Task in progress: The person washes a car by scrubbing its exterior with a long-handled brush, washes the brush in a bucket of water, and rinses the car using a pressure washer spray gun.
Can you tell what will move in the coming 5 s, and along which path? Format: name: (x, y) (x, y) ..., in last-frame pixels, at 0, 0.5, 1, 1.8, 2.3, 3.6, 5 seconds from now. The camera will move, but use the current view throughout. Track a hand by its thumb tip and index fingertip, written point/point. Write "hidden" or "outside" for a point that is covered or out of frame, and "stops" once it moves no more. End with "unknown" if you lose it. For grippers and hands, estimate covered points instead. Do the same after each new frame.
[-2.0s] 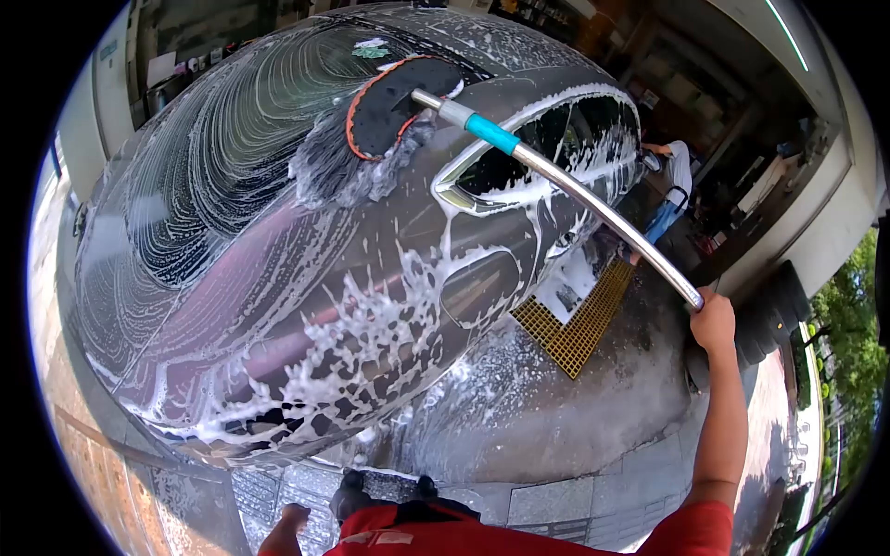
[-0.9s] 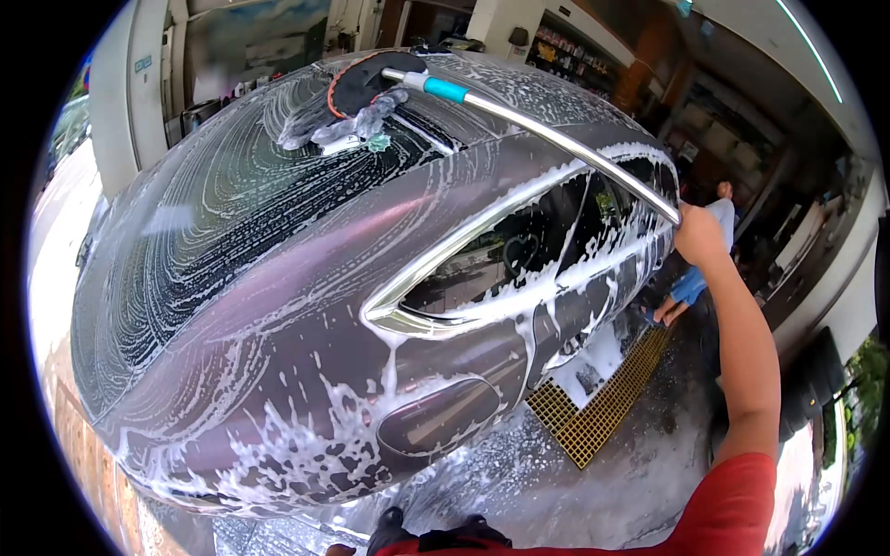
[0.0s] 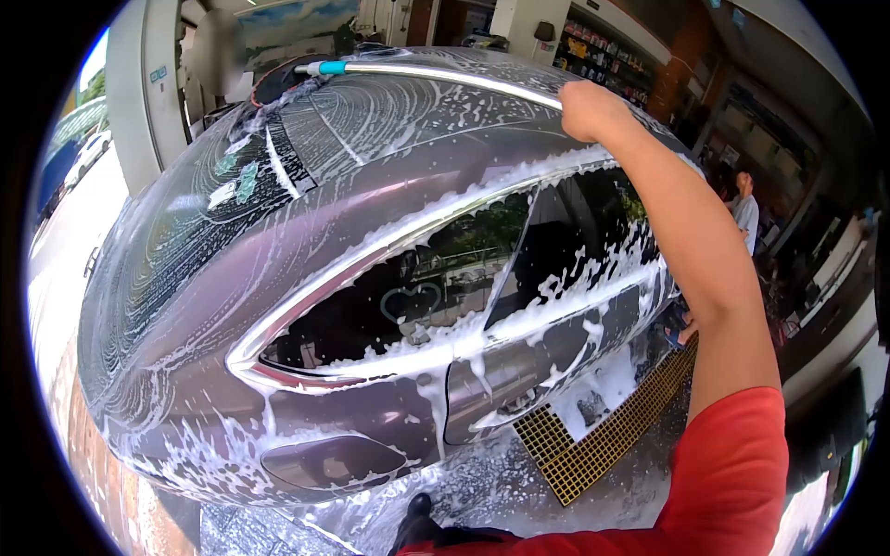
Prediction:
long-handled wash brush with teal grips: (417, 72) (705, 159) (573, 134) (636, 89) (720, 151) (719, 172) (706, 165)
left hand: (376, 548)/(369, 547) (433, 549)/(429, 550) outside/(500, 555) (522, 500)/(515, 506) (572, 453)/(569, 460) (626, 422)/(621, 428) (666, 348)/(662, 348)
right hand: (584, 119)/(580, 115) (783, 261)/(785, 257) (726, 206)/(728, 198) (694, 136)/(690, 132) (757, 195)/(759, 190) (766, 225)/(766, 222) (721, 189)/(719, 187)

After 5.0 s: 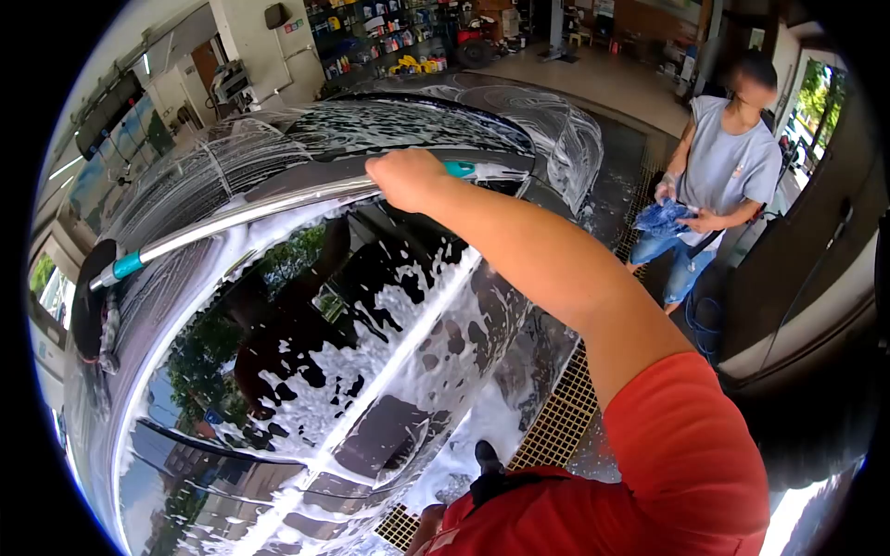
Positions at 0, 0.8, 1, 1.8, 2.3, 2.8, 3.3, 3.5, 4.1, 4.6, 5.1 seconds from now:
long-handled wash brush with teal grips: (243, 215) (575, 146) (541, 135) (375, 72) (551, 109) (455, 83) (536, 109) (585, 131) (622, 141) (616, 161) (642, 169)
left hand: (449, 507)/(447, 502) (525, 459)/(525, 462) (538, 464)/(536, 467) (590, 386)/(593, 387) (573, 368)/(576, 369) (599, 357)/(594, 361) (596, 347)/(593, 351) (584, 282)/(581, 286) (625, 135)/(621, 137) (623, 157)/(617, 159) (649, 159)/(647, 165)
right hand: (389, 183)/(385, 178) (662, 193)/(668, 188) (633, 181)/(642, 176) (416, 89)/(394, 80) (620, 135)/(602, 119) (492, 101)/(473, 93) (585, 139)/(567, 123) (645, 164)/(627, 146) (693, 196)/(684, 189) (691, 190)/(687, 190) (707, 187)/(705, 184)

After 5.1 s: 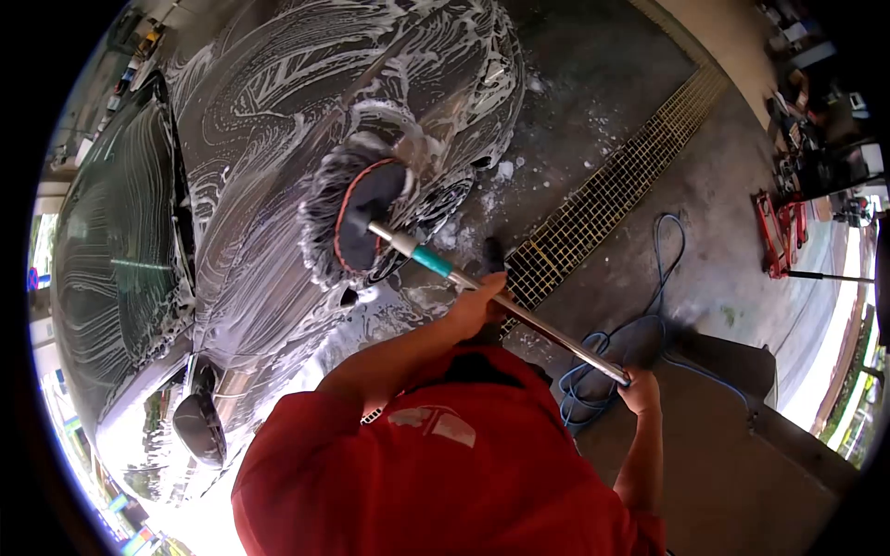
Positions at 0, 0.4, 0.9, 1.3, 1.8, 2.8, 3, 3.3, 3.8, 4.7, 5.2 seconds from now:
long-handled wash brush with teal grips: (473, 285) (480, 134) (351, 88) (534, 44) (589, 47) outside outside outside outside outside outside
left hand: (496, 280)/(499, 275) (505, 120)/(504, 129) (300, 70)/(299, 81) (514, 27)/(508, 34) (591, 47)/(585, 53) outside outside outside outside outside outside
right hand: (618, 383)/(621, 374) (626, 312)/(628, 301) (526, 165)/(495, 121) (655, 173)/(646, 137) (697, 151)/(685, 126) outside outside outside outside outside outside

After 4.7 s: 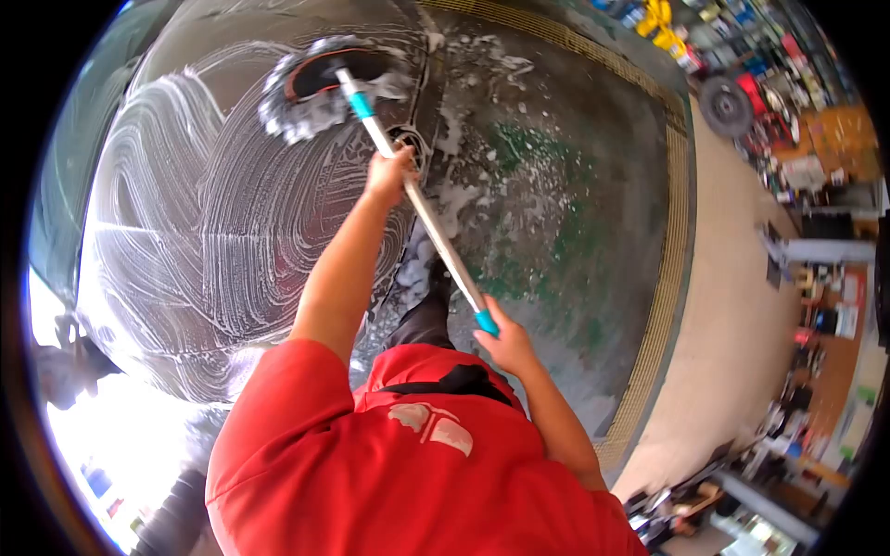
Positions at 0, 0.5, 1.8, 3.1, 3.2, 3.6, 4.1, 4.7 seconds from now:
long-handled wash brush with teal grips: (403, 174) (446, 173) (357, 20) outside outside outside outside outside
left hand: (412, 152)/(406, 154) (480, 168)/(464, 168) (360, 8)/(354, 16) outside outside outside outside outside
right hand: (480, 336)/(490, 298) (580, 302)/(574, 279) (509, 48)/(497, 41) outside outside outside outside outside

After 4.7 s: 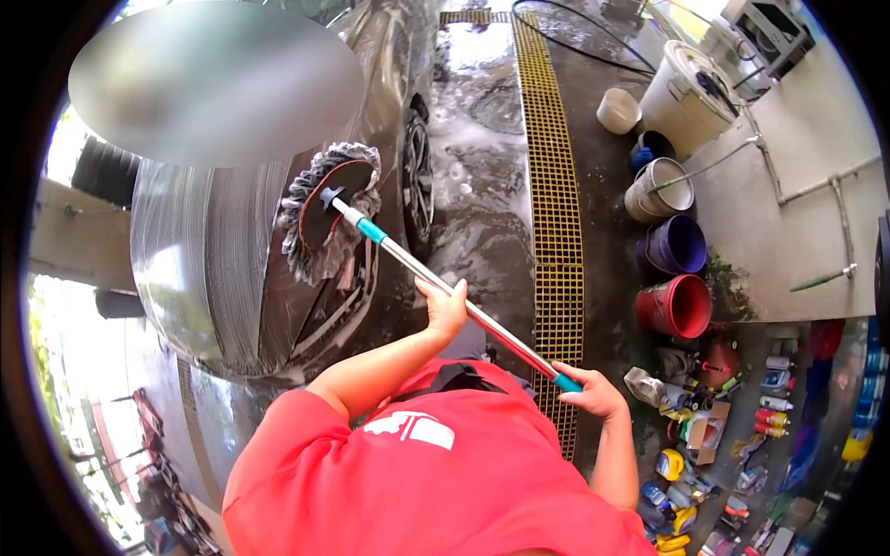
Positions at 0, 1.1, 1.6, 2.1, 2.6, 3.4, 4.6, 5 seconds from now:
long-handled wash brush with teal grips: (424, 272) (596, 167) (654, 165) (666, 162) (664, 170) (663, 166) (670, 160) (670, 158)
left hand: (462, 279)/(415, 272) (590, 187)/(587, 190) (654, 167)/(654, 169) (668, 172)/(667, 170) (666, 179)/(664, 177) (665, 174)/(662, 174) (671, 162)/(671, 162) (672, 159)/(671, 160)
right hand: (561, 399)/(554, 362) (623, 174)/(617, 172) (763, 136)/(764, 144) (757, 130)/(758, 139) (761, 138)/(759, 135) (726, 146)/(723, 149) stops

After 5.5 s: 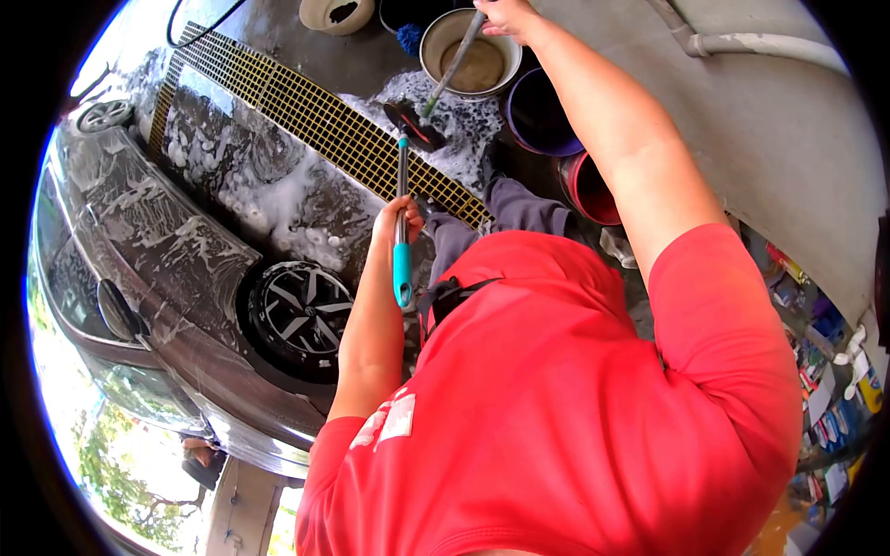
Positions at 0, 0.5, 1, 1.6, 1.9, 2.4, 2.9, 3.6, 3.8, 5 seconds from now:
long-handled wash brush with teal grips: (403, 192) (400, 220) (386, 229) (374, 221) (372, 223) (373, 219) (385, 224) (391, 229) (397, 225) (380, 174)
grey water hose with green tip: (458, 57) (459, 56) (458, 55) (452, 52) (457, 54) (458, 49) (462, 48) (462, 46) (459, 47) (480, 41)
left hand: (405, 194)/(405, 200) (410, 239)/(407, 242) (391, 275)/(385, 256) (354, 252)/(350, 247) (350, 247)/(349, 248) (352, 241)/(350, 241) (365, 274)/(362, 274) (400, 249)/(397, 260) (403, 238)/(402, 250) (372, 164)/(391, 160)
right hand: outside/(475, 8) (471, 0)/(472, 7) outside/(471, 5) outside/(469, 4) outside/(471, 5) outside/(473, 6) (471, 0)/(474, 7) outside/(475, 5) outside/(473, 4) outside

